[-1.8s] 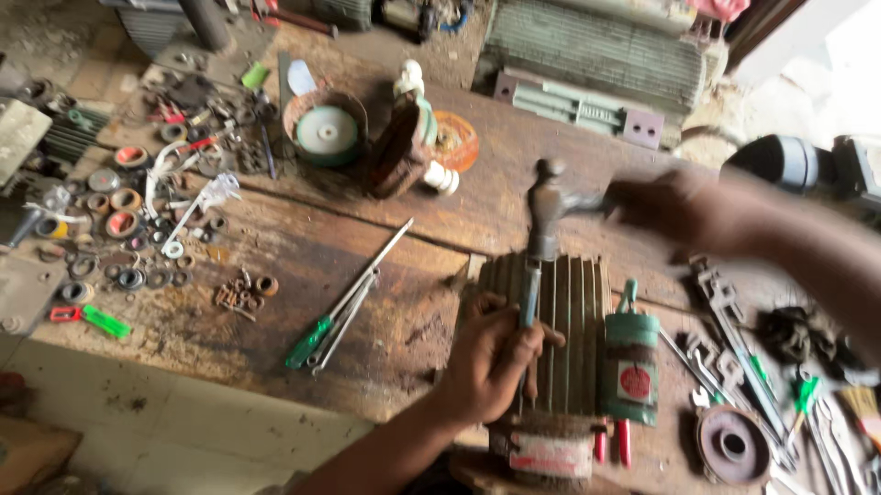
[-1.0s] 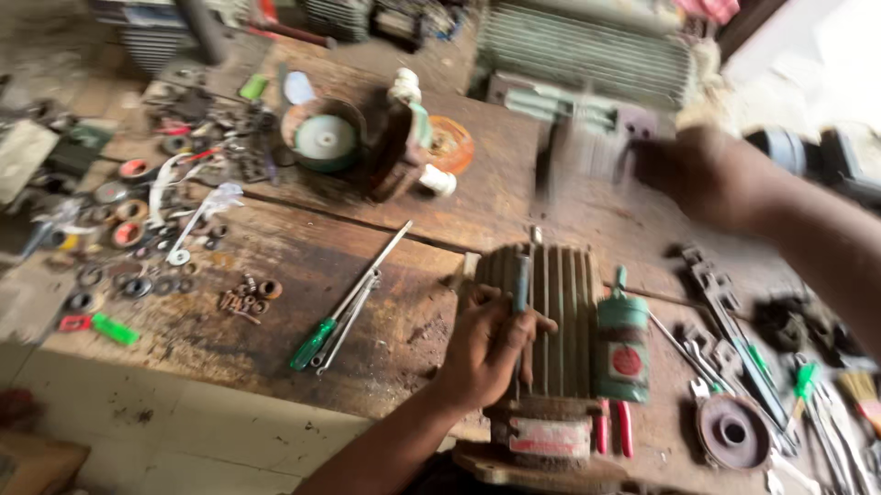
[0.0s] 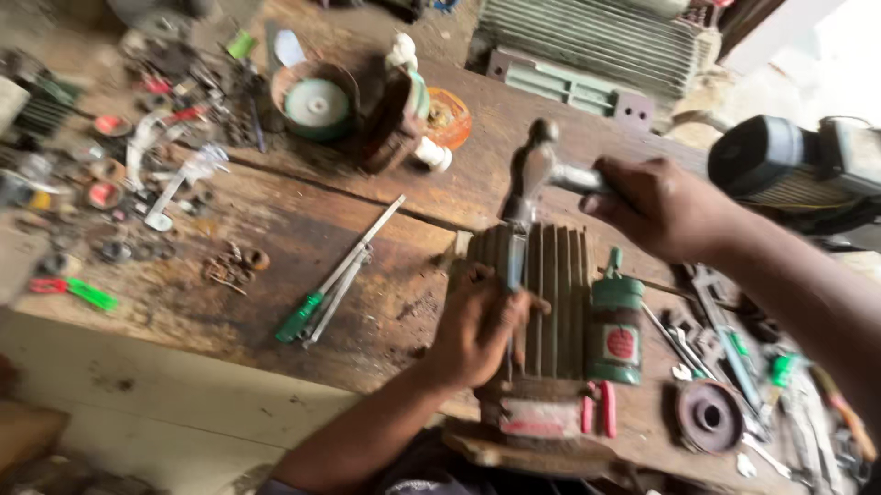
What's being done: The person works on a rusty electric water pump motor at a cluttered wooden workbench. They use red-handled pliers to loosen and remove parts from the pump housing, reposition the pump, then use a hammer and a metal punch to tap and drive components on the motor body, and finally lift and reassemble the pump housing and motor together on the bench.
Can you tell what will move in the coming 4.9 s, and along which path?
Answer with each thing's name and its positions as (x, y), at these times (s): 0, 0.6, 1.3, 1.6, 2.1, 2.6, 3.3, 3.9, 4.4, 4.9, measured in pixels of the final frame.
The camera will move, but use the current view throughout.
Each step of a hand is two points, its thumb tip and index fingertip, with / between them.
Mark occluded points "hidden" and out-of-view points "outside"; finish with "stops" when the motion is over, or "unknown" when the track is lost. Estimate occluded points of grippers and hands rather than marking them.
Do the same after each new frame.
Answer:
ball-peen hammer: (575, 179) (746, 231) (590, 378) (563, 393) (547, 377) (582, 352) outside outside outside (698, 326)
metal punch (chisel): (513, 286) (518, 302) (539, 329) (409, 343) (327, 366) (330, 355) (445, 338) (489, 325) (491, 333) (497, 326)
left hand: (518, 302)/(530, 316) (536, 313)/(525, 331) (550, 326)/(541, 320) (416, 323)/(409, 317) (320, 344)/(327, 339) (329, 339)/(336, 337) (442, 321)/(458, 328) (492, 322)/(504, 312) (497, 335)/(503, 316) (499, 329)/(507, 325)
right hand: (600, 203)/(625, 197) (745, 273)/(724, 266) (595, 405)/(592, 411) (575, 418)/(572, 415) (559, 405)/(555, 393) (584, 384)/(584, 364) outside outside outside (725, 391)/(748, 354)

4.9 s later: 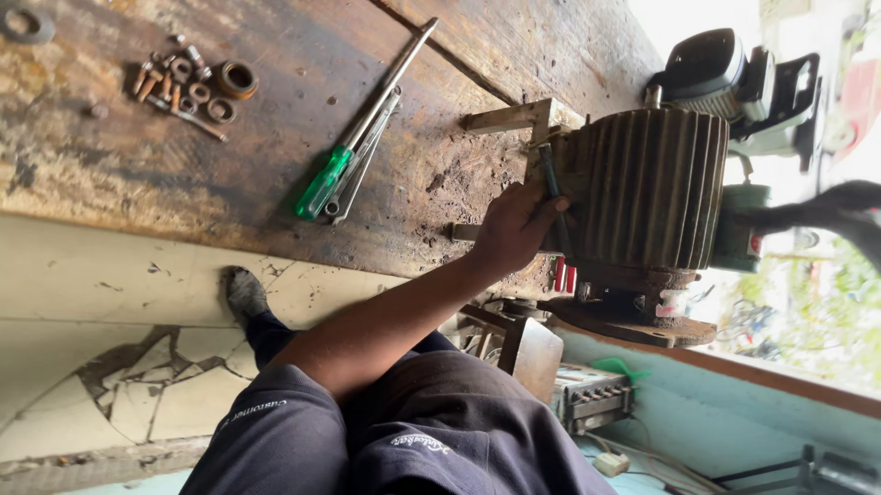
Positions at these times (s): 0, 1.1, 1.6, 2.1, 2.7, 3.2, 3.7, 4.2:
ball-peen hammer: (785, 217) outside (569, 37) (569, 29) (571, 44) (570, 6) (804, 179) (617, 232)
metal punch (chisel): (555, 199) (538, 158) (538, 165) (538, 167) (535, 170) (531, 165) (638, 157) (646, 197)
left hand: (563, 203)/(563, 199) (553, 171)/(539, 172) (553, 174)/(540, 166) (554, 178)/(538, 172) (552, 177)/(535, 169) (546, 180)/(532, 170) (702, 197)/(686, 175) (663, 215)/(655, 192)
right hand: (808, 268)/(815, 240) (620, 4)/outside (619, 19)/(637, 6) (615, 14)/(626, 3) (618, 13)/(628, 2) outside (762, 221)/(757, 207) (582, 250)/(568, 251)

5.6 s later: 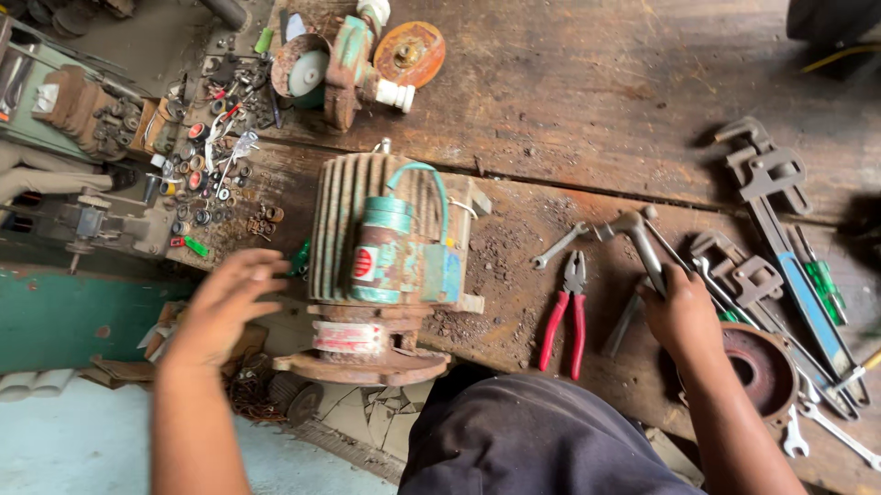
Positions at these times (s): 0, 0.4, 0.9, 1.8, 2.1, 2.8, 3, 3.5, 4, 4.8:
ball-peen hammer: (646, 253) (643, 268) (624, 283) stops
rusty pump motor with attached stand: (383, 254) (376, 256) (385, 258) (390, 249) (406, 239) (470, 236) (458, 247) (379, 235) (349, 235) (415, 278)
left hand: (263, 273)/(272, 256) (319, 246)/(334, 216) (346, 238)/(342, 195) (364, 209)/(360, 171) (378, 193)/(374, 166) (442, 181)/(421, 167) (423, 192)/(408, 172) (322, 174)/(362, 186) (333, 206)/(358, 200) (406, 231)/(413, 218)
right hand: (642, 289)/(663, 271) (642, 306)/(665, 281) (501, 241)/(477, 251) (493, 231)/(468, 229) (498, 228)/(472, 226) (542, 226)/(520, 218) (530, 228)/(508, 229) (464, 223)/(472, 221) (394, 230)/(430, 206) (448, 276)/(502, 256)

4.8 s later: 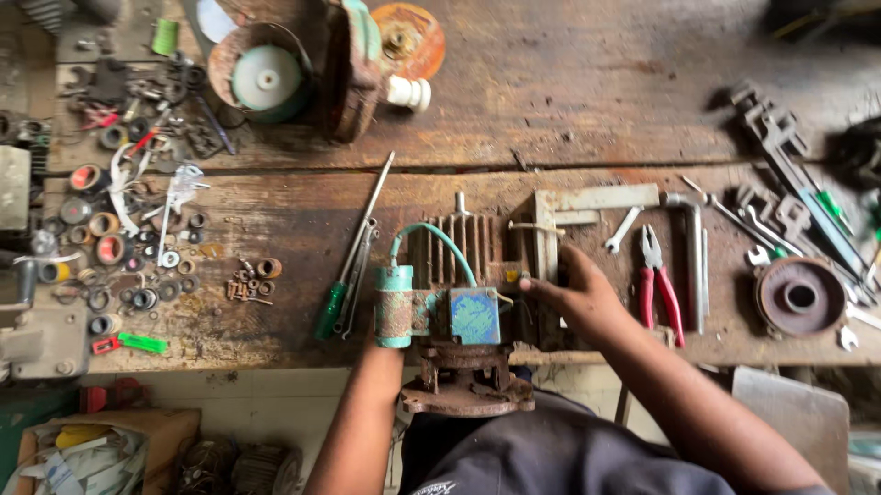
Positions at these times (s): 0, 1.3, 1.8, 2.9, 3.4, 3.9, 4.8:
metal punch (chisel): (705, 272) (705, 272) (705, 272) (672, 255) (739, 257) (494, 303) (513, 301)
left hand: (423, 247)/(418, 231) (374, 273)/(396, 280) (310, 322)/(308, 294) (442, 333)/(431, 307) (407, 327)/(395, 303) (487, 320)/(485, 296) (508, 320)/(509, 308)
right hand: (526, 285)/(555, 248) (529, 303)/(561, 258) outside (659, 258)/(676, 220) (718, 247)/(753, 205) (491, 293)/(501, 239) (536, 308)/(559, 255)

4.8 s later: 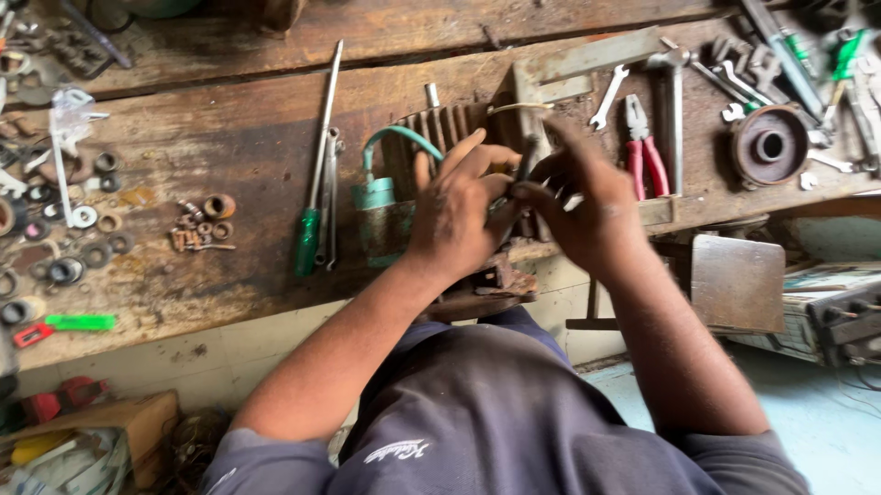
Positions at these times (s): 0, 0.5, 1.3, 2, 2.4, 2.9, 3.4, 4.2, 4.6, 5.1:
ball-peen hammer: (673, 113) (674, 100) (559, 52) (538, 78) (543, 81) (573, 77) (679, 91) (617, 115) (612, 112) (603, 139)
metal punch (chisel): (522, 179) (511, 185) (505, 185) (506, 182) (509, 180) (513, 188) (509, 183) (515, 181) stops
left hand: (512, 208)/(512, 193) (520, 205)/(497, 202) (519, 200)/(498, 196) (521, 202)/(495, 197) (520, 200)/(492, 200) (525, 203)/(497, 197) (511, 199)/(490, 196) (524, 200)/(497, 195) stops
right hand: (543, 186)/(567, 118) (650, 118)/(676, 99) (566, 57)/(553, 52) (575, 59)/(561, 46) (581, 64)/(570, 57) (612, 83)/(587, 74) (682, 94)/(658, 114) (617, 139)/(608, 134) (609, 141)/(608, 143) (600, 166)/(597, 142)

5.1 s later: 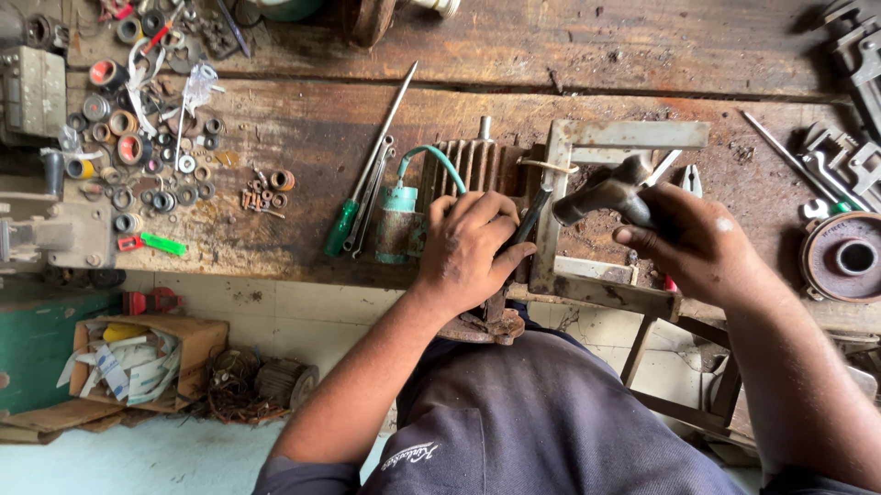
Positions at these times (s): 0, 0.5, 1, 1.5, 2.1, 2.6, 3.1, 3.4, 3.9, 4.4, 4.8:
ball-peen hammer: (633, 206) (620, 152) (645, 176) (748, 188) (749, 189) (759, 205) stops
metal punch (chisel): (524, 230) (526, 226) (524, 233) (459, 228) (363, 359) (487, 347) (730, 287) (718, 229) (733, 242) stops
left hand: (531, 251)/(514, 236) (534, 251)/(509, 237) (532, 252)/(513, 236) (473, 236)/(471, 234) (342, 311)/(350, 308) (443, 317)/(477, 321) (434, 284)/(409, 229) (342, 252)/(354, 248) (370, 205)/(426, 211) (414, 171)/(458, 205) (402, 173)/(445, 200)
right hand: (624, 233)/(633, 207) (658, 135)/(664, 143) (658, 161)/(652, 169) (747, 208)/(735, 205) (743, 215)/(762, 193) (593, 364)/(613, 316) (717, 304)/(732, 295) (707, 242)/(725, 229) (580, 240)/(612, 180) (548, 207)/(590, 184) (539, 206)/(577, 199)

